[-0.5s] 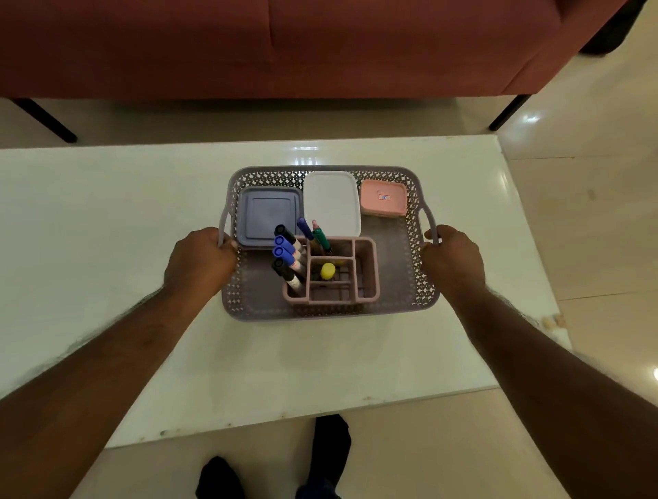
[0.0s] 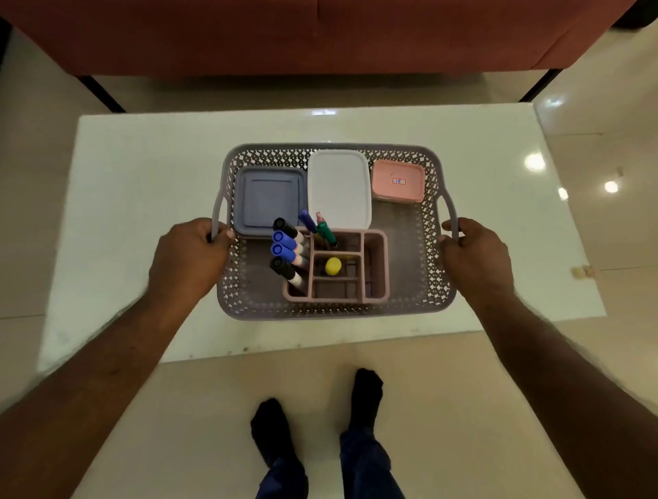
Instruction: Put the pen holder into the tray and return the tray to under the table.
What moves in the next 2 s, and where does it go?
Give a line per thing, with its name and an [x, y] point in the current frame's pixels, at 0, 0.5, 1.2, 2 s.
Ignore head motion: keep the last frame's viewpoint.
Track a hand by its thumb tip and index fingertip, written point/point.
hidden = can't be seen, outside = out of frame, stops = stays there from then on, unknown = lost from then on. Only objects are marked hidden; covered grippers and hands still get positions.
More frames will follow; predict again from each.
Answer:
grey perforated plastic tray with pen holder and boxes: [335, 233] [266, 389] [194, 484] [230, 344]
left hand: [229, 229]/[232, 237] [128, 416]/[140, 408] outside [170, 348]/[174, 341]
right hand: [445, 238]/[441, 225] [396, 373]/[386, 355] [284, 471]/[284, 453] [287, 338]/[287, 325]

